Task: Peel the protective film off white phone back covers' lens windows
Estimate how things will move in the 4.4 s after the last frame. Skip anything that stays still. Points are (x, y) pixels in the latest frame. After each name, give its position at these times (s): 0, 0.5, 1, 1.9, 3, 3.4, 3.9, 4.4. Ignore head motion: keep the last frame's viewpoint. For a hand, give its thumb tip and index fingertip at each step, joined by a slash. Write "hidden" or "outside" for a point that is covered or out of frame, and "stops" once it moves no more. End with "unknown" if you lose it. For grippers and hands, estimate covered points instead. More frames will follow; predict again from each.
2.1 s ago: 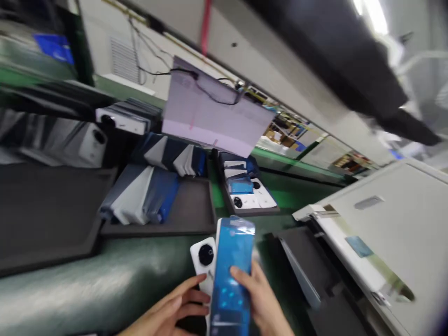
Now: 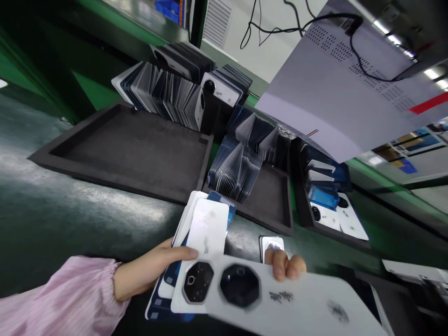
stack of white phone back covers with blue film: (193, 252) (206, 277) (205, 265) (202, 275) (210, 267) (201, 265) (207, 271) (209, 252)
white phone back cover with blue film: (283, 301) (218, 277) hidden hidden hidden hidden hidden hidden
left hand: (204, 249)/(201, 247) (215, 272)/(212, 266) (212, 256)/(207, 265) (214, 267)/(207, 268) (215, 269)/(217, 259) (211, 249)/(219, 257) (208, 247)/(210, 249) (201, 243)/(203, 239)
right hand: (296, 273)/(276, 277) (247, 243)/(235, 229) (247, 245)/(246, 234) (275, 241)/(264, 249) (232, 248)/(243, 233) (284, 270)/(283, 275) (229, 259)/(234, 243) (244, 245)/(236, 235)

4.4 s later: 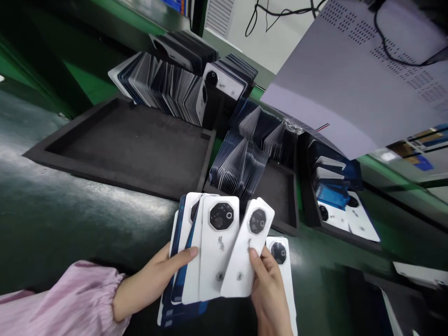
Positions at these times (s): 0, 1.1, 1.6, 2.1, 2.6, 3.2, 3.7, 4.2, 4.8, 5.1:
stack of white phone back covers with blue film: (210, 252) (210, 252) (206, 266) (208, 250) (209, 249) (206, 257) (216, 248) (212, 244) (213, 246) (215, 249)
left hand: (201, 244)/(204, 238) (205, 246)/(202, 225) (206, 244)/(205, 249) (202, 235)/(203, 229) (195, 223)/(194, 225) (195, 223)/(198, 224) (197, 225)/(197, 230) (193, 216)/(196, 222) (190, 217)/(194, 233) (208, 242)/(199, 255)
right hand: (247, 246)/(239, 234) (243, 260)/(238, 239) (233, 285)/(221, 254) (226, 252)/(229, 234) (249, 250)/(245, 234) (238, 249)/(235, 231) (251, 246)/(249, 231) (238, 246)/(239, 233) (248, 244)/(249, 230) (240, 244)/(243, 230)

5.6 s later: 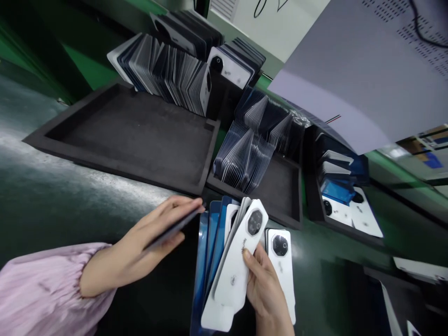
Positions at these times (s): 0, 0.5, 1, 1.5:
stack of white phone back covers with blue film: (227, 261) (225, 269) (269, 284) (227, 257)
left hand: (188, 237)/(207, 208) (193, 253)/(226, 267) (186, 237)/(199, 232) (221, 253)/(219, 247)
right hand: (244, 246)/(240, 231) (240, 250)/(233, 237) (278, 266)/(263, 246) (257, 266)/(251, 244)

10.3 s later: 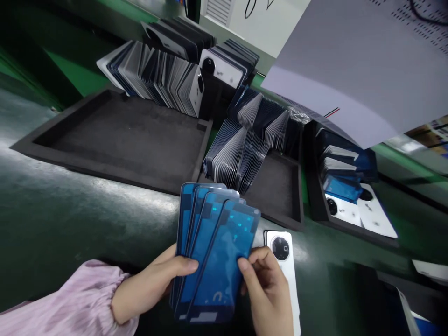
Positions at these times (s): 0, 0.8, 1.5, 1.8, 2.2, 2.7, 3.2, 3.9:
stack of white phone back covers with blue film: (214, 254) (203, 245) (215, 244) (202, 243) (210, 243) (207, 241) (210, 241) (224, 246)
right hand: (244, 253)/(248, 271) (273, 248)/(269, 234) (251, 254)/(251, 239) (284, 248)/(287, 233) (259, 247)/(259, 231) (274, 250)/(278, 231) (272, 251)/(271, 235) (254, 253)/(259, 234)

